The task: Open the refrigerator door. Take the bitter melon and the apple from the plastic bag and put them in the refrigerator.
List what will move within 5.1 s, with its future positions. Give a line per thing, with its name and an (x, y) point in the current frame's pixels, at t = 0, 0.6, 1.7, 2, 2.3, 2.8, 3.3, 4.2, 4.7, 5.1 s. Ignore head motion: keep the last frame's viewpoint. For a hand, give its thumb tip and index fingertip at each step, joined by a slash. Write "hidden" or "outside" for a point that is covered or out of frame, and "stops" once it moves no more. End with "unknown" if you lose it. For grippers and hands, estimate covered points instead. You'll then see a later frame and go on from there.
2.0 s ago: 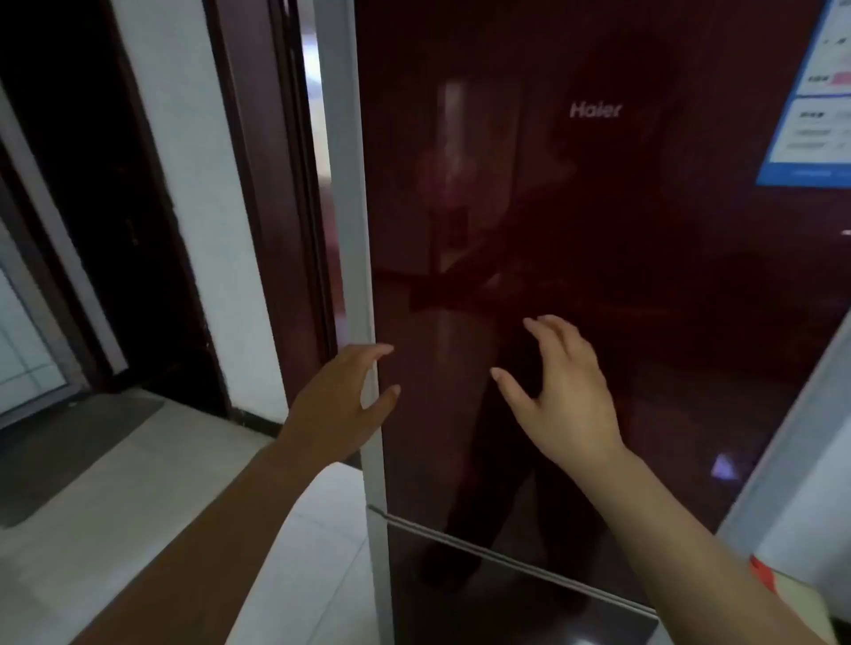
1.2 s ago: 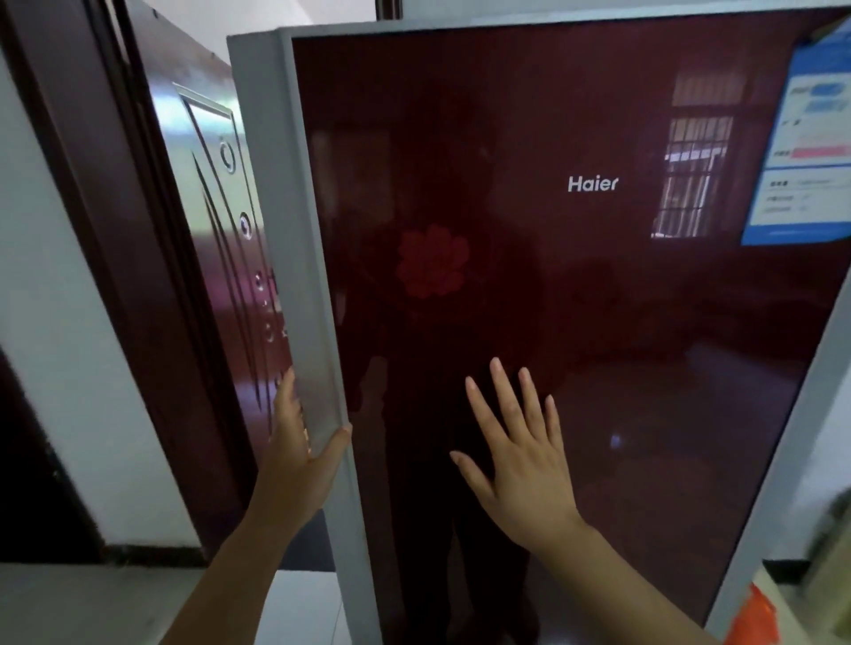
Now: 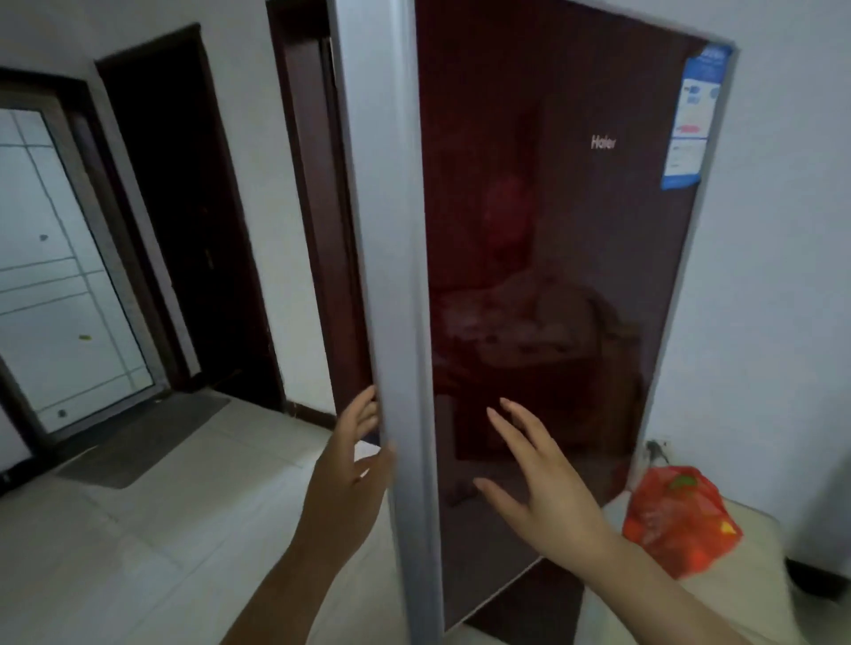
dark red refrigerator door: (539, 313) (641, 372) (652, 460) stops
left hand: (397, 437)/(378, 383) outside outside outside outside outside (801, 471)/(772, 460) (686, 464)/(659, 467) (679, 496)/(671, 520) (704, 483)/(680, 471)
right hand: (475, 480)/(486, 404) outside outside outside outside outside (838, 466)/(809, 461) (682, 459)/(665, 456) (710, 479)/(683, 467) (706, 476)/(688, 469)

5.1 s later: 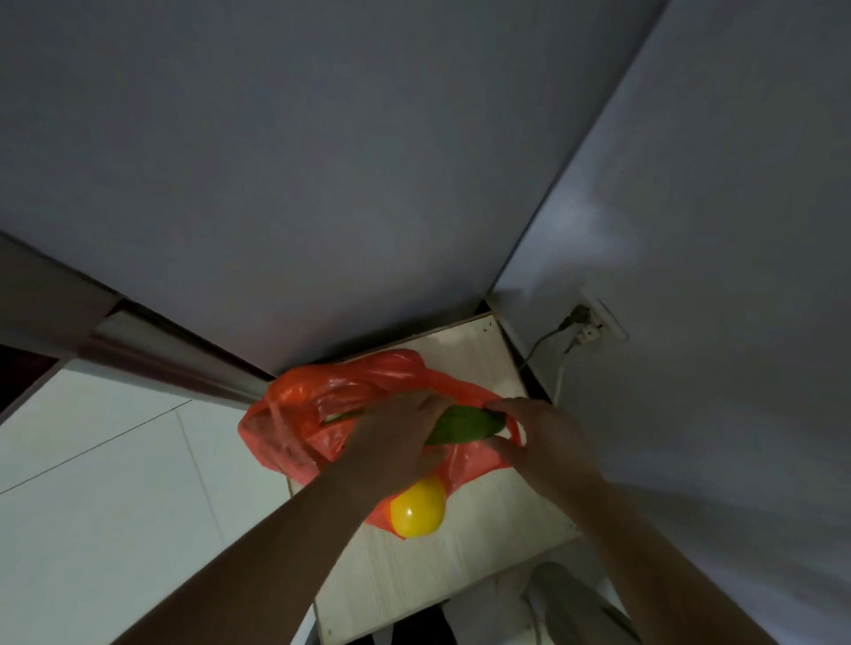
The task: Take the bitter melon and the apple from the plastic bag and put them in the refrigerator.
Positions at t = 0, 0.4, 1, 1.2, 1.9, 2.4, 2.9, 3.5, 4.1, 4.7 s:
green bitter melon: (432, 424) (401, 401) (394, 387) (395, 360) outside hidden hidden hidden hidden hidden
yellow apple: (418, 507) (418, 507) (486, 476) (506, 454) outside hidden hidden hidden hidden hidden
left hand: (453, 445)/(458, 393) (403, 420)/(415, 364) (399, 406)/(402, 353) (401, 381)/(397, 322) unknown
right hand: (486, 438)/(484, 401) (476, 450)/(492, 387) (463, 503)/(486, 447) (482, 485)/(514, 422) outside/(346, 591) unknown

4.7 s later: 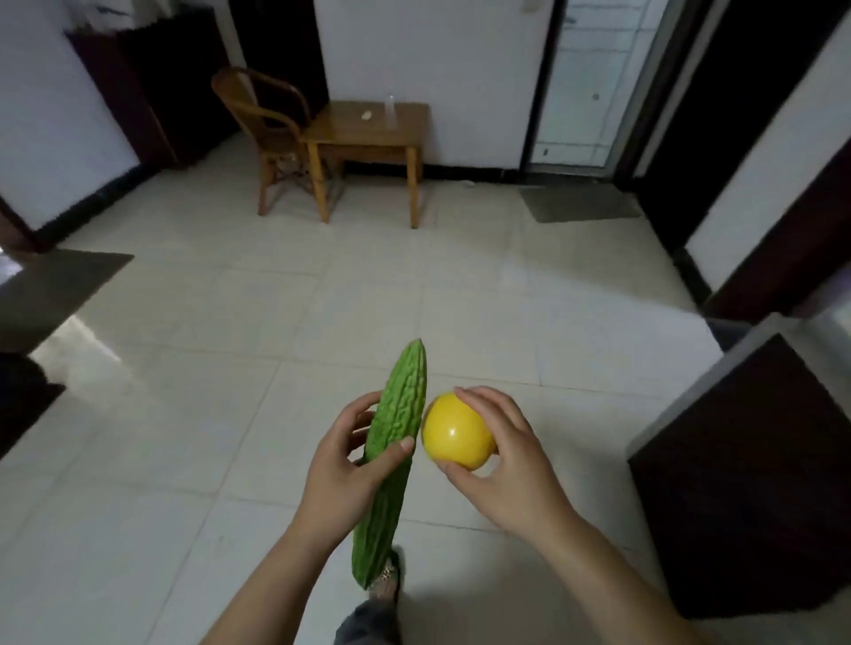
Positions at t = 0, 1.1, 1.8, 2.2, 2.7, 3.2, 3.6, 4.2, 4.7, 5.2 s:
green bitter melon: (390, 459) outside outside outside outside outside outside outside outside outside
yellow apple: (459, 431) outside outside outside outside outside outside outside outside outside
left hand: (413, 445)/(398, 397) outside outside outside outside outside outside outside outside outside
right hand: (441, 461)/(451, 390) outside outside outside outside outside outside outside outside outside

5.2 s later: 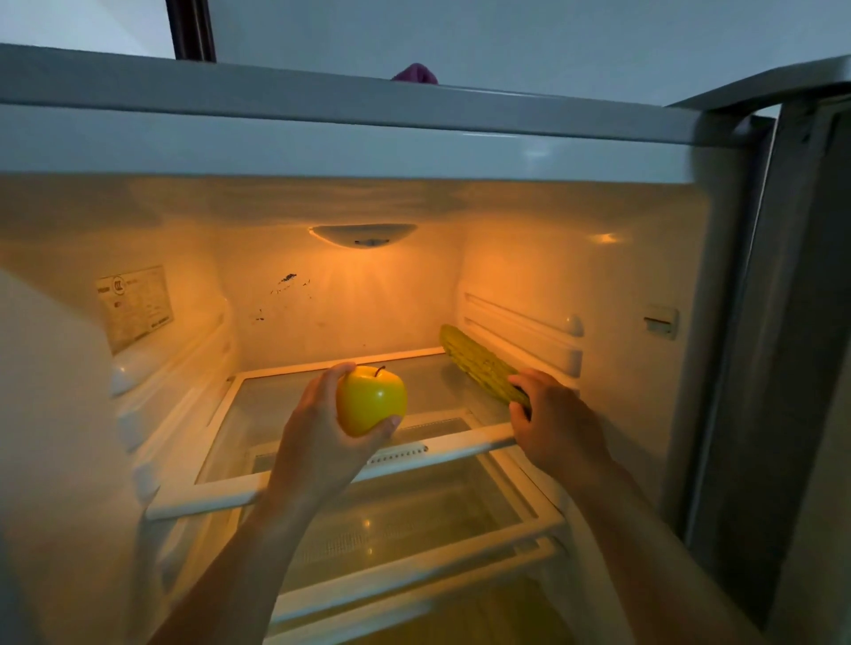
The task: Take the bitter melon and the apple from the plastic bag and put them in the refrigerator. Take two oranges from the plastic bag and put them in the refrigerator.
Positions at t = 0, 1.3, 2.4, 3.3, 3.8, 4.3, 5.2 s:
yellow apple: (371, 400) (292, 616) (498, 492) (509, 485) (508, 487) (508, 487) hidden
left hand: (396, 420)/(357, 360) outside/(272, 569) (428, 523)/(418, 510) (424, 524)/(418, 515) (421, 551)/(413, 529) outside unknown
right hand: (508, 398)/(506, 373) (372, 644)/(369, 546) (483, 516)/(513, 464) (495, 510)/(533, 461) (502, 568)/(534, 503) outside unknown

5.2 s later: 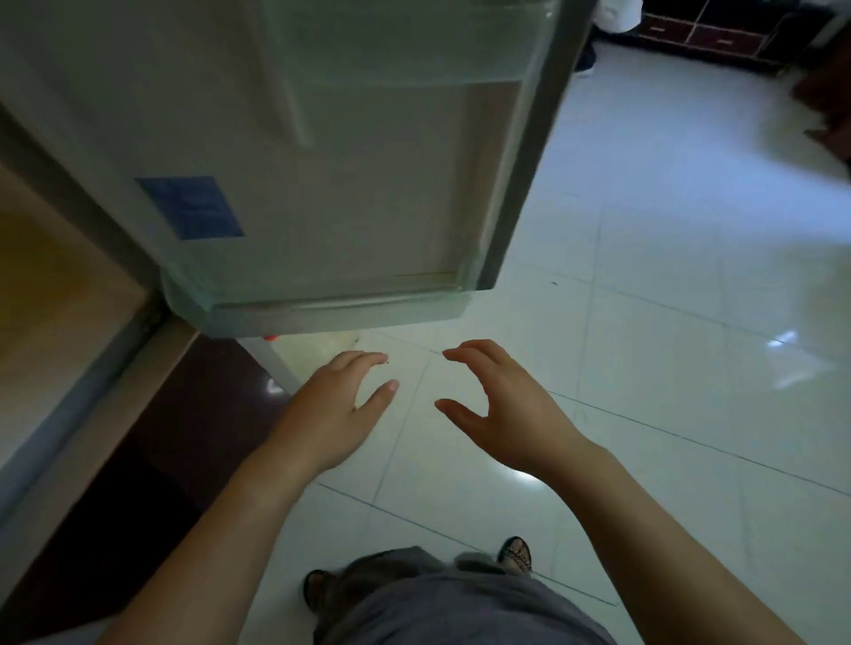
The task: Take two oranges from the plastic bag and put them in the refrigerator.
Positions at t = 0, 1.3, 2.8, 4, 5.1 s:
orange: hidden hidden (247, 302) (247, 302) (228, 270)
orange: hidden (228, 321) (228, 321) (248, 305) (242, 278)
left hand: (396, 376)/(390, 346) (561, 132)/(547, 132) (206, 179)/(202, 195) (247, 279)/(213, 309) (225, 237)/(195, 263)
right hand: (433, 400)/(440, 346) (589, 117)/(576, 111) (210, 146)/(196, 152) (226, 258)/(201, 277) (215, 221)/(188, 233)

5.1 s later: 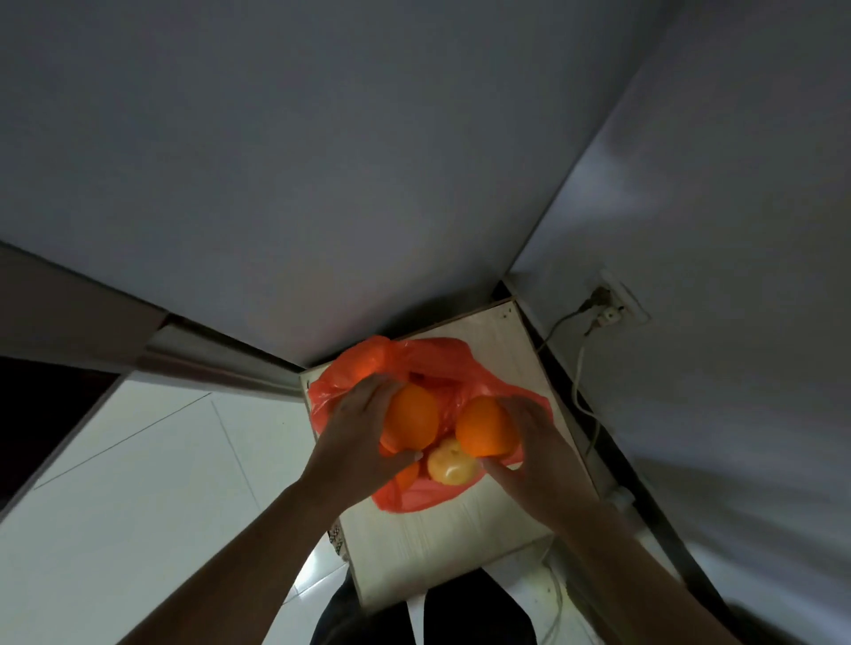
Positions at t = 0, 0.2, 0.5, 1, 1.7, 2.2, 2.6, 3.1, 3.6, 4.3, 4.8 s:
orange: (410, 416) (395, 432) (317, 471) (175, 582) outside outside hidden hidden hidden outside outside
orange: (487, 427) (481, 428) (474, 428) (398, 393) (243, 557) outside outside outside outside outside outside
left hand: (427, 452)/(403, 374) (411, 486)/(382, 388) (326, 616)/(276, 443) outside unknown
right hand: (474, 457)/(496, 393) (451, 494)/(495, 405) outside/(482, 454) outside/(306, 493) outside unknown

